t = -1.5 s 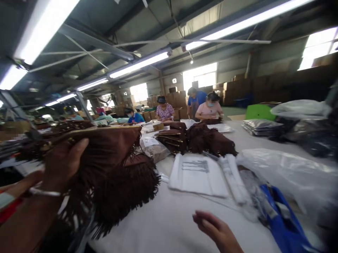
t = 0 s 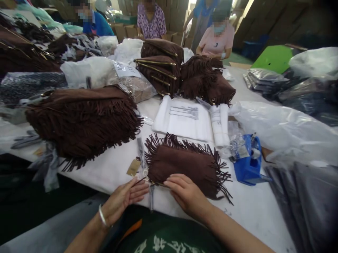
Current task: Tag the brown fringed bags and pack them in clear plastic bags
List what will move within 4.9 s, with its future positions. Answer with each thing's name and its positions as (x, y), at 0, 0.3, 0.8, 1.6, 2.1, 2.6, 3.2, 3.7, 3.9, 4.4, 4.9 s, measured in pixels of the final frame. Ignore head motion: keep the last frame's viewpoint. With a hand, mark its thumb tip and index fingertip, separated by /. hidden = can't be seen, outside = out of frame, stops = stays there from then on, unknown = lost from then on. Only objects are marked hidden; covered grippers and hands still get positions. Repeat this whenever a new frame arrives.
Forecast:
brown paper hang tag: (134, 167) (134, 167) (132, 169) (130, 174) (135, 178) (129, 197) (130, 188) (131, 181) (138, 187) (158, 203) (161, 190)
left hand: (137, 178)/(143, 182) (128, 177)/(137, 170) (120, 176)/(137, 165) (126, 170)/(135, 164) (132, 178)/(133, 170) (122, 195)/(123, 184) (139, 208)/(146, 193) (125, 182)/(127, 171) (146, 187)/(146, 175) (143, 187)/(142, 182) (151, 178)/(151, 169)
right hand: (172, 195)/(164, 184) (158, 198)/(153, 196) (144, 178)/(144, 178) (138, 160)/(142, 155) (133, 165)/(132, 161) (129, 187)/(124, 181) (151, 195)/(143, 184) (165, 199)/(153, 196) (148, 199)/(148, 176) (169, 196)/(167, 191) (170, 194)/(171, 194)

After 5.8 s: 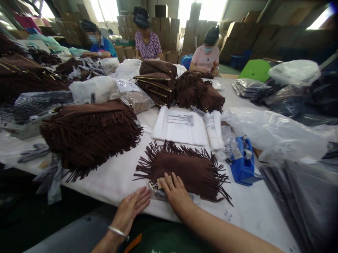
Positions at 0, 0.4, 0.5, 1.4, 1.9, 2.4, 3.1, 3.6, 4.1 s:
brown fringed bag: (184, 174) (181, 176) (182, 175) (188, 175) (197, 174) (184, 175) (185, 173) (186, 168) (190, 169)
left hand: (141, 190)/(146, 188) (157, 174)/(160, 173) (159, 170)/(162, 169) (188, 193)/(202, 179) (188, 190)/(209, 180) (172, 183)/(175, 179) (160, 144)/(160, 151) (183, 150)/(187, 150) unknown
right hand: (170, 192)/(161, 179) (173, 194)/(160, 181) (173, 195)/(161, 182) (221, 208)/(211, 204) (233, 179)/(217, 173) (200, 194)/(197, 175) (201, 150)/(194, 158) (197, 158)/(189, 154) (200, 149)/(196, 159)

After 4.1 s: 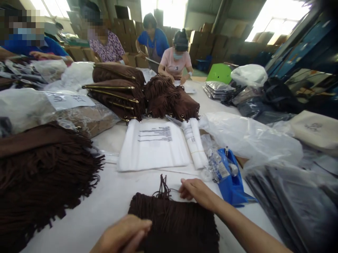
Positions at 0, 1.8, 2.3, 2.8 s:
brown fringed bag: (173, 223) (140, 218) stops
right hand: (182, 183)/(180, 198) (164, 234)/(153, 220) unknown

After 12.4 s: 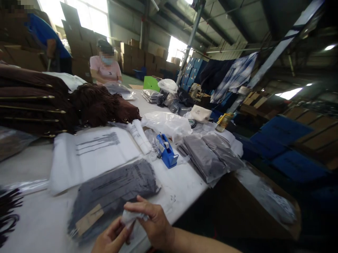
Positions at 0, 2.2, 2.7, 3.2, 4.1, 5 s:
brown fringed bag: (114, 197) (114, 197) (114, 197) (114, 197) (114, 197) (113, 223)
brown paper hang tag: (90, 219) (90, 219) (90, 219) (90, 219) (90, 219) (78, 250)
clear printed plastic bag: (115, 200) (119, 210) (117, 212) (121, 211) (119, 223) (115, 229)
small translucent plastic pouch: (132, 216) (170, 228) outside (130, 214) (121, 204) (117, 229)
left hand: (131, 223)/(133, 222) outside (99, 252)/(102, 249) outside/(99, 245) outside outside
right hand: (136, 216)/(130, 205) (161, 211)/(159, 210) outside (123, 221)/(121, 202) (159, 235)/(146, 216) (158, 208)/(159, 214)

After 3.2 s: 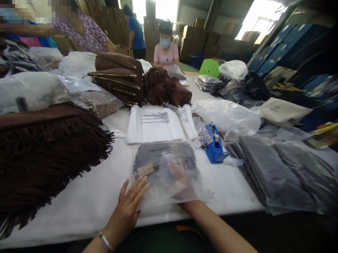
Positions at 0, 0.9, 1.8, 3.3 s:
brown fringed bag: (165, 163) (165, 163) (161, 178) (162, 174)
brown paper hang tag: (145, 170) (145, 170) (137, 182) hidden
clear printed plastic bag: (166, 173) (165, 181) (161, 183) (161, 175)
small translucent plastic pouch: (172, 179) (166, 168) (161, 184) (163, 180)
left hand: (138, 201)/(150, 187) (129, 213)/(143, 195) (130, 185)/(128, 177) (162, 183)/(156, 182)
right hand: (164, 182)/(165, 167) (193, 211)/(184, 189) (196, 189)/(194, 194) (233, 155)/(238, 148)

